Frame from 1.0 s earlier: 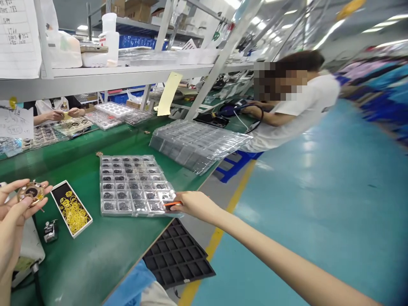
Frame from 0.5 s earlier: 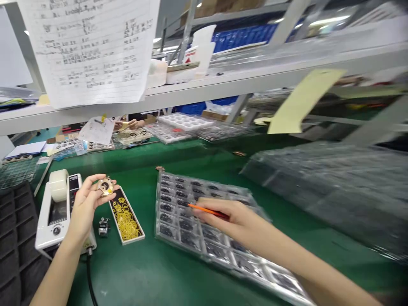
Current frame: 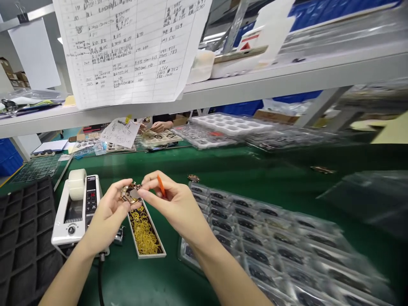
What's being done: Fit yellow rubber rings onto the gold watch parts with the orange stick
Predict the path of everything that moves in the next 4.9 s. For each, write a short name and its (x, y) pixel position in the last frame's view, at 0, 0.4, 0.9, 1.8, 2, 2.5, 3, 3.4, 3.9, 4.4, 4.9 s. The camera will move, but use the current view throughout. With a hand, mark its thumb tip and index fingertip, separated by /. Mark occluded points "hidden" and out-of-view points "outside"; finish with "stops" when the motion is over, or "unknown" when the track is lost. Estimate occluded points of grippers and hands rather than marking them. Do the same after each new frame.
orange stick: (161, 185) (165, 190) (159, 193) (148, 192) (144, 210) (159, 223) (163, 226) (161, 225) stops
gold watch case: (132, 194) (138, 196) (136, 194) (135, 196) (135, 200) (131, 199) (133, 202) (132, 203) (132, 203) (131, 200) (130, 200)
left hand: (132, 200)/(134, 182) (138, 202)/(143, 185) (137, 199)/(140, 184) (138, 196)/(139, 193) (135, 201)/(139, 204) (137, 199)/(136, 195) (137, 204)/(138, 195) (135, 205)/(137, 195) stops
right hand: (137, 189)/(141, 198) (141, 190)/(145, 200) (142, 190)/(143, 198) (140, 192)/(147, 203) (141, 196)/(138, 202) (142, 198)/(136, 198) (143, 199)/(139, 202) (142, 200)/(138, 202) (144, 203)/(138, 202) (141, 202)/(136, 201) (140, 200)/(136, 201)

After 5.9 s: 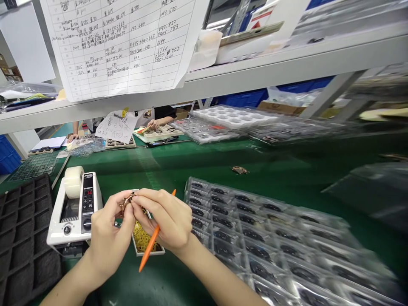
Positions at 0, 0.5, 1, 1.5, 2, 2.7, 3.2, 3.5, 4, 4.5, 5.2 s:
orange stick: (157, 230) (169, 246) (169, 250) (163, 242) (173, 212) (159, 222) (155, 207) (153, 208) (154, 204) (157, 195) (189, 193)
gold watch case: (127, 202) (132, 214) (131, 216) (129, 208) (126, 205) (121, 204) (121, 195) (122, 196) (122, 194) (120, 190) (144, 189)
round metal case back: hidden hidden hidden hidden (126, 205) (121, 204) (121, 195) (122, 196) (122, 194) (120, 190) (143, 189)
left hand: (128, 205)/(134, 193) (131, 216)/(142, 204) (130, 218)/(140, 206) (130, 212)/(136, 200) (130, 199)/(124, 201) (132, 204)/(124, 208) (131, 196)/(128, 202) (132, 196)/(130, 201) (128, 191)/(128, 195) (119, 191)/(126, 191) (135, 235)/(144, 226)
right hand: (137, 199)/(132, 202) (144, 215)/(139, 212) (145, 218)/(138, 216) (139, 208)/(135, 210) (144, 192)/(142, 196) (131, 203)/(138, 216) (129, 195)/(139, 210) (129, 199)/(139, 209) (131, 195)/(137, 204) (134, 184)/(148, 205) (156, 190)/(159, 198)

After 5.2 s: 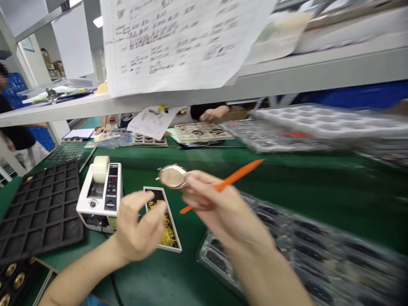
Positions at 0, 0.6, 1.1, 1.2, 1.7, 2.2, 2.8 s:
orange stick: (221, 186) (236, 199) (210, 178) (193, 179) (184, 180) (182, 181) (180, 179)
gold watch case: (173, 177) (214, 166) (170, 176) (162, 181) (156, 184) stops
round metal case back: (172, 177) (213, 166) (170, 176) (162, 181) (156, 185) (154, 185) (154, 181)
piece of clear tape: hidden (98, 225) (132, 207) (145, 198) (153, 186) (152, 185) (149, 179)
left hand: (156, 216)/(167, 209) (98, 221)/(99, 229) (124, 204)/(122, 217) (139, 196)/(131, 211) (152, 188)/(146, 202) (150, 186)/(145, 199) (128, 174)/(130, 179)
right hand: (186, 177)/(187, 188) (221, 169)/(225, 176) (181, 178)/(178, 184) (173, 180)/(173, 187) (167, 182)/(167, 191) (165, 182)/(165, 190) (163, 179)/(166, 188)

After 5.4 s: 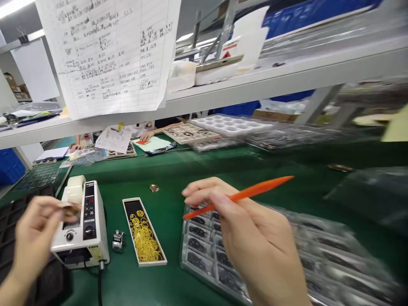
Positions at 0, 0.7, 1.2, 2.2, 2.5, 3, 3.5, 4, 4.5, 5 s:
orange stick: (237, 196) (169, 213) (161, 232) (194, 221) (196, 221) (150, 228) (158, 222) (144, 207) (157, 212) (141, 244)
gold watch case: (70, 210) (118, 198) (116, 197) (124, 205) (128, 212) (130, 211) (137, 209) (119, 195) (133, 200) (136, 204)
left hand: (61, 202)/(57, 202) (117, 198)/(118, 187) (116, 195)/(114, 185) (131, 201)/(127, 195) (136, 209)/(129, 204) (130, 209)/(136, 201) (133, 217)/(139, 200) (114, 199)/(115, 185) (127, 207)/(130, 189) (136, 203)/(133, 191)
right hand: (209, 187)/(187, 209) (148, 209)/(136, 213) (148, 223)/(129, 229) (165, 206)/(149, 202) (169, 208)/(152, 204) (140, 209)/(133, 210) (143, 210)/(142, 219) (140, 210)/(148, 216) (140, 204)/(148, 217) (131, 231)/(131, 235)

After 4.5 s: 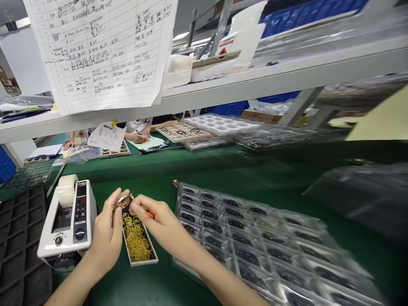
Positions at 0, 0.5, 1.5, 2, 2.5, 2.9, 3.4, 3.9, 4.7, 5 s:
orange stick: (149, 213) (132, 245) outside outside outside (251, 292) (138, 227) (135, 209) (155, 237) (167, 207)
gold watch case: (124, 201) (127, 204) (121, 200) (123, 201) (123, 201) (138, 210) (101, 196) (98, 190) (117, 202) (121, 202)
round metal case back: hidden hidden outside outside outside (201, 249) (113, 211) (116, 211) (123, 210) (129, 202)
left hand: (118, 208)/(122, 189) (127, 204)/(125, 191) (130, 201)/(122, 189) (130, 204)/(124, 190) (131, 204)/(124, 190) (146, 217)/(146, 217) (110, 198)/(108, 209) (105, 193)/(104, 203) (118, 199)/(122, 210) (121, 207)/(123, 189)
right hand: (131, 204)/(139, 218) (123, 231)/(123, 236) outside outside outside (218, 261)/(204, 252) (121, 210)/(113, 209) (132, 198)/(126, 202) (137, 212)/(121, 212) (135, 198)/(134, 205)

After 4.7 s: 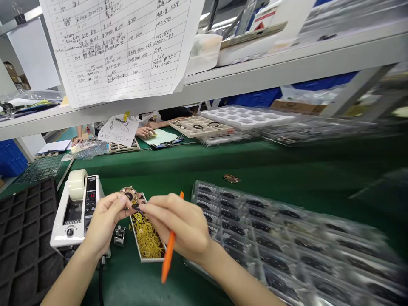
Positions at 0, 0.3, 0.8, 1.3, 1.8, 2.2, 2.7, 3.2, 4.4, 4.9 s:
orange stick: (173, 236) (186, 205) (175, 206) (166, 211) (159, 203) (162, 254) (168, 233) (168, 237) (167, 214) (162, 212)
gold watch case: (129, 197) (133, 198) (139, 201) (137, 200) (136, 203) (134, 205) (134, 211) (133, 212) (130, 209) (134, 206)
round metal case back: (136, 207) (142, 198) (139, 202) (137, 200) (136, 203) (134, 205) (133, 211) (133, 212) (130, 209) (134, 206)
left hand: (130, 194)/(134, 206) (133, 203)/(136, 184) (140, 208)/(142, 187) (139, 204)/(141, 192) (139, 202)/(139, 198) (133, 205)/(135, 212) (142, 212)/(146, 203) (138, 214)/(142, 204) (142, 209)/(137, 216) (126, 203)/(139, 198)
right hand: (151, 208)/(134, 208) (149, 194)/(148, 202) (147, 197)/(146, 206) (144, 199)/(143, 208) (143, 199)/(145, 207) (143, 223)/(134, 225) (147, 207)/(140, 211) (146, 214)/(138, 213) (139, 200)/(157, 220) (138, 200)/(145, 221)

